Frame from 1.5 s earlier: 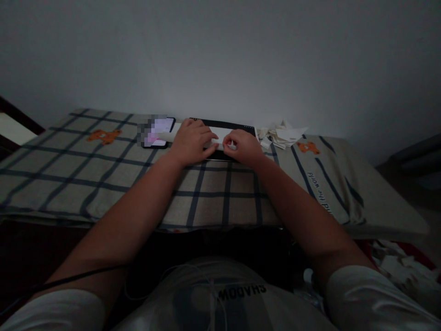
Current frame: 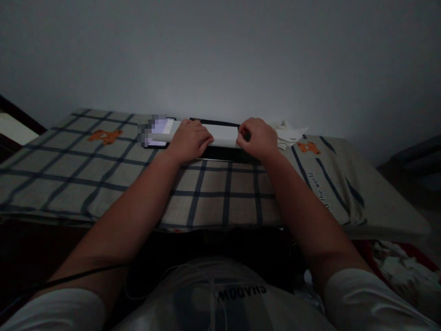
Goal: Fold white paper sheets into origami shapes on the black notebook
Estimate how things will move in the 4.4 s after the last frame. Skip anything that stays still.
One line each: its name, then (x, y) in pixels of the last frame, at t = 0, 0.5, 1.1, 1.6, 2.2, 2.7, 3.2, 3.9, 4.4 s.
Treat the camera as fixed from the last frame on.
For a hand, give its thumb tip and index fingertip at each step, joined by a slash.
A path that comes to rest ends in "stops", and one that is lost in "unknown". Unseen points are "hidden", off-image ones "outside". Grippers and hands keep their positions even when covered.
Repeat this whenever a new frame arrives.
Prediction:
white paper sheet: (216, 135) (218, 135) (221, 135) (222, 136) (221, 139) (216, 138) (219, 135) (225, 147) (225, 148)
left hand: (212, 141)/(211, 143) (212, 139)/(210, 140) (218, 143)/(215, 144) (210, 137)/(206, 138) (209, 135)/(206, 137) (198, 126)/(197, 128) (201, 124)/(197, 129) (214, 137)/(208, 144) (215, 139)/(214, 141)
right hand: (238, 137)/(237, 135) (230, 142)/(230, 145) (222, 145)/(223, 148) (229, 146)/(230, 149) (222, 144)/(223, 147) (225, 142)/(226, 147) (226, 139)/(230, 145) (217, 134)/(213, 137) (216, 139)/(217, 140)

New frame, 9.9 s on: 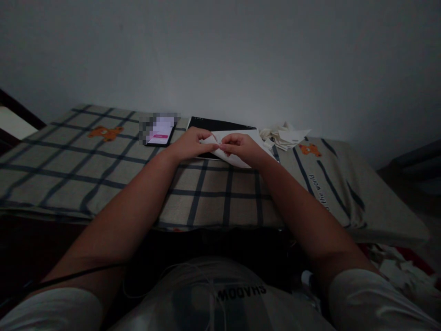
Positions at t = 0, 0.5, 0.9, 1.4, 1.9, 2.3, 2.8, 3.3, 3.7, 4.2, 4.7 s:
left hand: (218, 148)/(215, 150) (217, 148)/(215, 148) (217, 147)/(214, 148) (218, 150)/(215, 149) (217, 149)/(214, 147) (218, 154)/(217, 153) (217, 154)/(215, 152) (216, 153)/(215, 151) (216, 157)/(215, 155) stops
right hand: (217, 149)/(220, 148) (219, 149)/(221, 148) (219, 148)/(221, 149) (219, 151)/(221, 151) (220, 151)/(221, 151) (218, 154)/(220, 153) (219, 155)/(220, 154) stops

